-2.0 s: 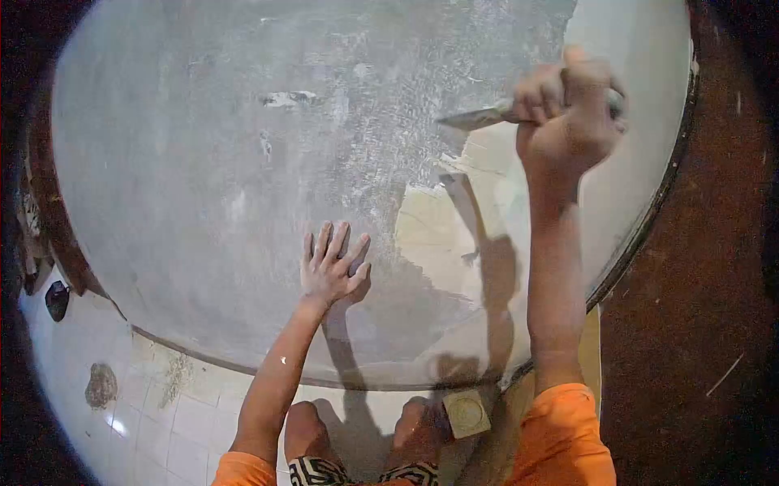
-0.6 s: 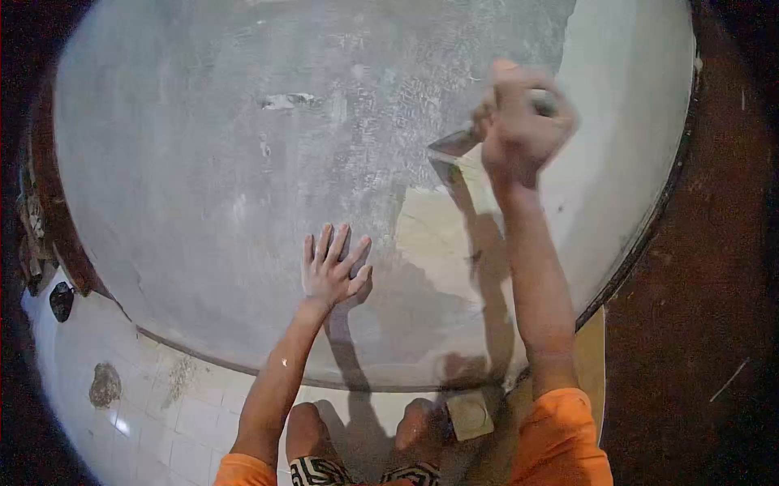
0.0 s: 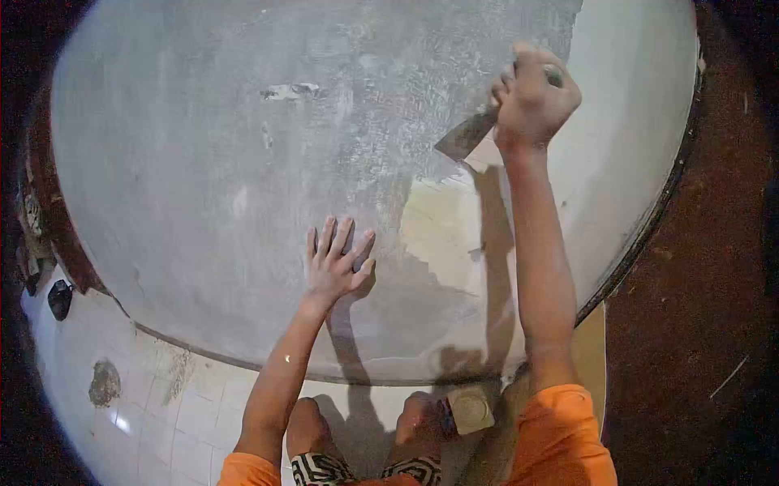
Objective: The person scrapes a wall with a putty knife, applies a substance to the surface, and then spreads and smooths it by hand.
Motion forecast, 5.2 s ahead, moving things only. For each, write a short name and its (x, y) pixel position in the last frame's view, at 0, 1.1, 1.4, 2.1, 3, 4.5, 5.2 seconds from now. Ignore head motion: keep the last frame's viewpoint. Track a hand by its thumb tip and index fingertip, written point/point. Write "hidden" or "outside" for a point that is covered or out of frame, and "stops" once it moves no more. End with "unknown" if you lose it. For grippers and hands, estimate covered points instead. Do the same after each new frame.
putty knife with green handle: (491, 119) (455, 156) (439, 175) (451, 150) (438, 181) (439, 184) (457, 295)
left hand: (370, 260)/(370, 233) (368, 263)/(366, 237) (367, 268)/(365, 243) stops
right hand: (518, 46)/(509, 64) (472, 89)/(471, 117) (446, 109)/(445, 135) (478, 95)/(473, 120) (467, 132)/(479, 167) (469, 139)/(475, 178) (456, 279)/(463, 281)

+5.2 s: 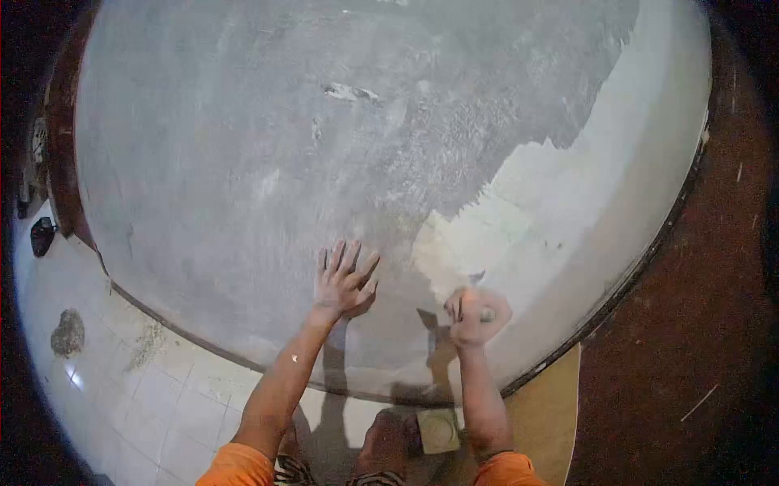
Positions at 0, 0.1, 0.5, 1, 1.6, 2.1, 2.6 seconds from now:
putty knife with green handle: (463, 309) (454, 347) (432, 420) hidden hidden (467, 379) (433, 393)
left hand: (373, 280)/(376, 254) (373, 282)/(377, 256) (401, 258)/(400, 222) (408, 385)/(426, 370) (393, 472)/(403, 454) (372, 420)/(381, 411) (379, 402)/(391, 391)
right hand: (463, 294)/(470, 297) (445, 335)/(451, 336) (421, 405)/(425, 406) (449, 414)/(451, 415) (444, 410)/(446, 412) (463, 365)/(464, 369) (442, 398)/(446, 401)

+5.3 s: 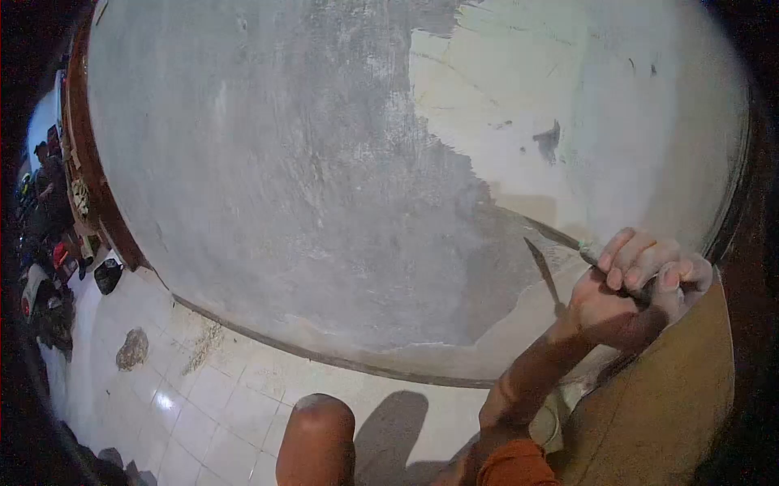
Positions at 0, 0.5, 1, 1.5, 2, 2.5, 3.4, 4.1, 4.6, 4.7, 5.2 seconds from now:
putty knife with green handle: hidden hidden (443, 272) (463, 243) (460, 239) (469, 242) (471, 208) (492, 231) (485, 221) (479, 214) (491, 223)

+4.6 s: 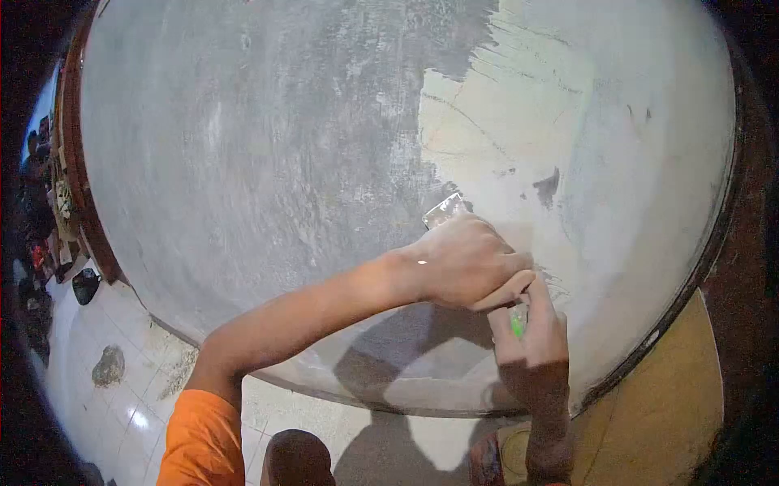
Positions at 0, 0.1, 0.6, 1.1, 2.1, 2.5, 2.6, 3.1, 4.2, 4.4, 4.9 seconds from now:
putty knife with green handle: (484, 264) (479, 257) (490, 266) (501, 275) (475, 234) (476, 235) (482, 230) (471, 230) (430, 244) (431, 251) (431, 243)
left hand: (519, 278)/(496, 269) (519, 275)/(500, 262) (521, 277)/(514, 256) (529, 282)/(520, 264) (514, 251)/(502, 233) (519, 257)/(505, 236) (518, 244)/(505, 226) (504, 243)/(494, 225) (453, 263)/(455, 246) (451, 270)/(447, 253) (450, 267)/(453, 246)
right hand: (498, 303)/(505, 291) (496, 301)/(504, 290) (505, 304)/(516, 293) (514, 307)/(525, 297) (490, 281)/(514, 266) (489, 283)/(512, 266) (491, 275)/(514, 256) (477, 275)/(502, 256) (430, 279)/(439, 280) (426, 285)/(435, 276) (423, 277)/(432, 268)

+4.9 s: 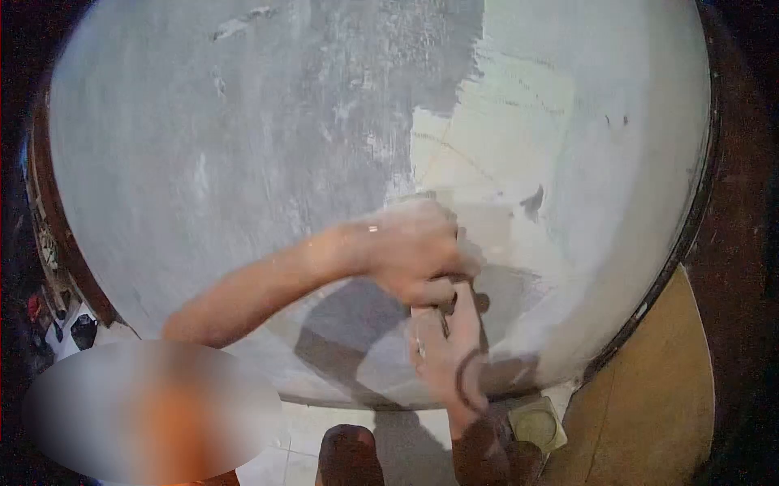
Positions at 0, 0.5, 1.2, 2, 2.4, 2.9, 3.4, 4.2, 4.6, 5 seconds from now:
putty knife with green handle: (421, 275) (420, 261) (431, 258) (443, 215) (443, 224) (439, 215) (422, 237) (427, 183) (441, 287) (440, 282)
left hand: (441, 293)/(441, 272) (449, 281)/(456, 267) (454, 279)/(457, 262) (459, 229)/(462, 213) (469, 233)/(460, 214) (466, 226)/(458, 208) (451, 250)/(448, 235) (451, 197)/(452, 177) (463, 291)/(465, 276) (466, 288)/(465, 272)
right hand: (419, 308)/(425, 297) (429, 289)/(434, 285) (434, 286)/(438, 279) (446, 246)/(448, 240) (454, 244)/(452, 246) (445, 252)/(441, 275) (408, 317)/(413, 285) (409, 255)/(416, 237) (431, 321)/(437, 306) (438, 319)/(442, 315)

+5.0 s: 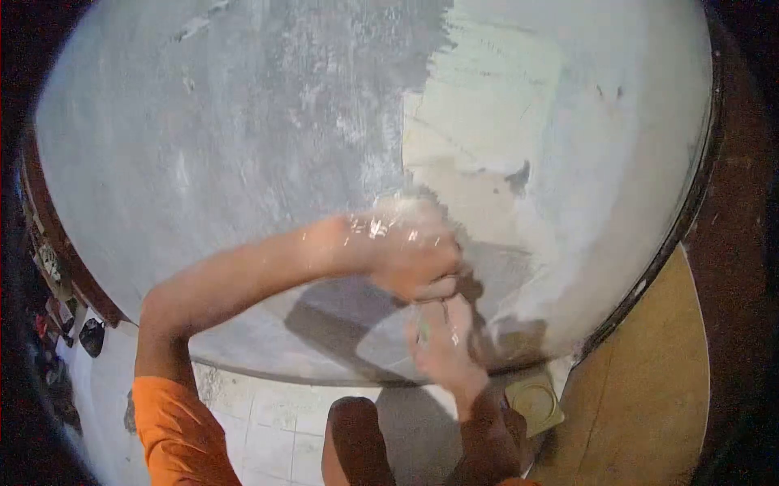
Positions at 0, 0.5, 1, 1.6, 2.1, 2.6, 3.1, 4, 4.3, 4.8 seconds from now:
putty knife with green handle: (416, 267) (422, 272) (420, 264) (414, 281) (418, 280) (417, 234) (420, 221) (419, 243) (422, 188) (424, 216)
left hand: (444, 274)/(444, 256) (448, 288)/(437, 258) (420, 315)/(431, 258) (409, 284)/(416, 265) (414, 268)/(426, 254) (411, 249)/(431, 229) (405, 229)/(437, 212) (415, 232)/(449, 218) (416, 199)/(437, 179) (422, 226)/(437, 208)
right hand: (415, 306)/(420, 302) (432, 291)/(424, 289) (431, 282)/(425, 277) (415, 321)/(434, 295) (427, 309)/(435, 294) (425, 268)/(430, 265) (428, 252)/(433, 255) (430, 262)/(432, 261) (436, 216)/(434, 220) (438, 249)/(437, 247)

